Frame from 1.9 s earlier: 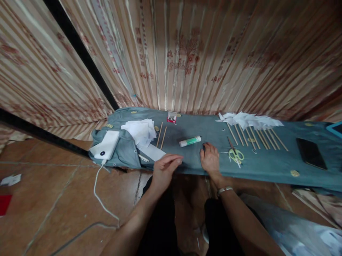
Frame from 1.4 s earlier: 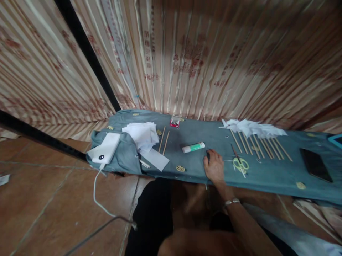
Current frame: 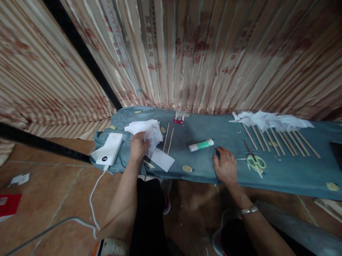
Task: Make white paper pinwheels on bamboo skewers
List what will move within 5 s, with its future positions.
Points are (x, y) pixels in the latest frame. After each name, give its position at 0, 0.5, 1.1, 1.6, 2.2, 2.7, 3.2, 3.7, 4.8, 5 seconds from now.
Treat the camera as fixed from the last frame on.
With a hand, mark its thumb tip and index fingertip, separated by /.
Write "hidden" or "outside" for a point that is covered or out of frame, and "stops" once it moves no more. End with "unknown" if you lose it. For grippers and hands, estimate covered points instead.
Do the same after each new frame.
left hand: (147, 140)/(146, 132) (139, 135)/(142, 134) (138, 135)/(142, 136) (143, 137)/(145, 135) (148, 140)/(148, 136) stops
right hand: (215, 155)/(216, 149) (199, 149)/(196, 144) (156, 141)/(150, 138) (158, 144)/(152, 142) (155, 135)/(151, 134) (158, 133)/(154, 131) (158, 134)/(155, 132) (159, 135)/(155, 132) (154, 137)/(149, 134) (152, 136)/(148, 135)

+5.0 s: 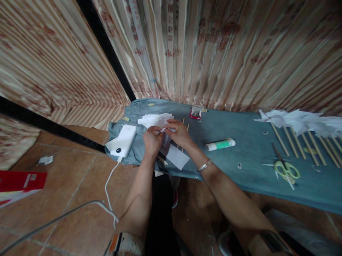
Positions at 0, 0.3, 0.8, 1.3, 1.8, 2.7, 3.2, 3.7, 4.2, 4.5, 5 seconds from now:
white paper square: (165, 133) (162, 126) (179, 127) (252, 164) (257, 173) (255, 167) (250, 167) (248, 167) stops
left hand: (162, 132)/(162, 131) (163, 132)/(159, 123) (175, 129)/(176, 127) (238, 162)/(241, 164) (248, 177)/(248, 177) (247, 171)/(246, 170) (240, 166)/(241, 162) (240, 167)/(238, 162) (237, 166)/(237, 162) (237, 166)/(236, 161) (240, 165)/(237, 160)
right hand: (166, 130)/(162, 129) (167, 126)/(163, 124) (190, 123)/(189, 122) (268, 179)/(260, 175) (270, 187)/(264, 185) (269, 178)/(264, 177) (262, 172)/(261, 173) (261, 170)/(261, 173) (262, 168)/(259, 172) (260, 168)/(259, 172) (259, 167)/(259, 171)

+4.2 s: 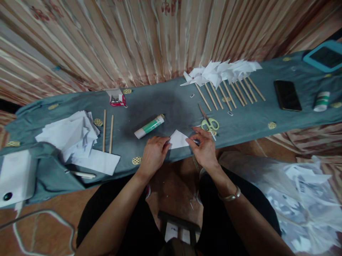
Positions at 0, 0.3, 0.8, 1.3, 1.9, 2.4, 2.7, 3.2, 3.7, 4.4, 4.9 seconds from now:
white paper square: (178, 141) (178, 141) (178, 140) (175, 138) (178, 138) (178, 139) (178, 140) (178, 141) (177, 140) (178, 141) (180, 134)
left hand: (170, 144)/(170, 140) (170, 145)/(170, 140) (171, 144)/(170, 138) (184, 161)/(185, 145) (183, 161)/(186, 147) (180, 162)/(183, 147) (169, 162)/(172, 147) (164, 163)/(167, 149) (164, 163)/(167, 149) (165, 161)/(166, 148) (170, 154)/(176, 138)
right hand: (188, 138)/(189, 142) (187, 138)/(188, 141) (187, 138)/(188, 140) (188, 138)/(188, 140) (193, 140)/(194, 137) (197, 142)/(195, 139) (197, 142)/(195, 141) (202, 140)/(195, 139) (183, 139)/(188, 135) (186, 144)/(188, 140) (189, 142)/(187, 142)

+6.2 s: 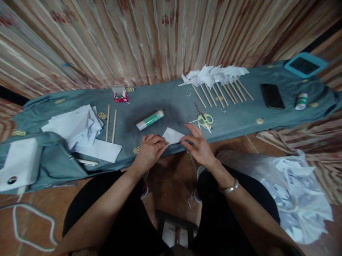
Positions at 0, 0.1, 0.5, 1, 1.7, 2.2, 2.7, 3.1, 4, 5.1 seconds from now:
left hand: (167, 146)/(169, 144) (166, 144)/(167, 143) (162, 142)/(163, 134) (163, 144)/(166, 142) (164, 146)/(166, 145) (164, 147)/(166, 146) (170, 149)/(174, 143) (176, 149)/(179, 140) (160, 157)/(168, 147) (163, 154)/(168, 146)
right hand: (182, 141)/(179, 143) (181, 140)/(180, 142) (179, 136)/(181, 140) (177, 135)/(181, 138) (175, 135)/(181, 137) (175, 135)/(181, 137) (176, 133)/(182, 137) (182, 130)/(187, 131) (191, 130)/(187, 126) (185, 135)/(185, 134)

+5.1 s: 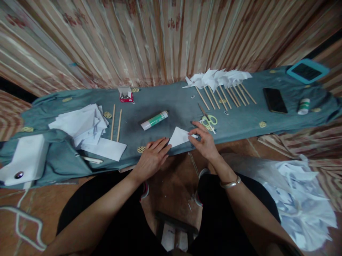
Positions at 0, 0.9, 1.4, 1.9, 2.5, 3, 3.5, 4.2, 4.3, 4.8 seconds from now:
white paper square: (178, 137) (183, 126) (178, 123) (179, 119) (177, 111) (166, 107) (172, 111) (175, 112) stops
green-handled scissors: (207, 119) (207, 119) (206, 117) (205, 118) (207, 120) (198, 138) (191, 141) stops
left hand: (167, 154)/(172, 147) (182, 129)/(179, 128) (175, 124)/(174, 124) (176, 118)/(174, 120) (174, 112)/(172, 113) (163, 109)/(162, 111) (168, 113)/(167, 115) (170, 114)/(169, 116) stops
right hand: (189, 136)/(188, 135) (193, 127)/(193, 126) (206, 119)/(208, 117) (208, 121)/(209, 116) (209, 119)/(205, 119) (201, 136)/(190, 137) (193, 145)/(182, 141) (192, 144)/(183, 141) (191, 144)/(183, 141) (189, 145)/(183, 142)

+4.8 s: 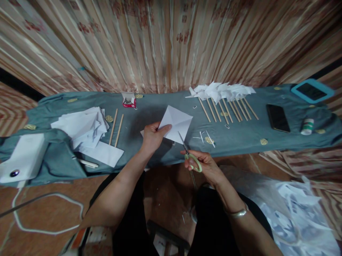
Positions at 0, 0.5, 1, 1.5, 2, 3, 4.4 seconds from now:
white paper square: (176, 124) (177, 125) (178, 126) (178, 127) (174, 124) (191, 143) (179, 128)
green-handled scissors: (189, 154) (189, 153) (189, 153) (189, 153) (191, 156) (214, 140) (193, 159)
left hand: (171, 126)/(169, 128) (172, 127)/(171, 128) (174, 128)/(171, 130) (173, 129)/(171, 131) (171, 126)/(169, 128) (187, 138)/(184, 137) (183, 133)/(177, 130)
right hand: (187, 160)/(181, 154) (187, 159)/(182, 154) (186, 159)/(181, 154) (186, 159)/(181, 155) (191, 161)/(184, 158) (203, 148)/(206, 139) (190, 165)/(184, 161)

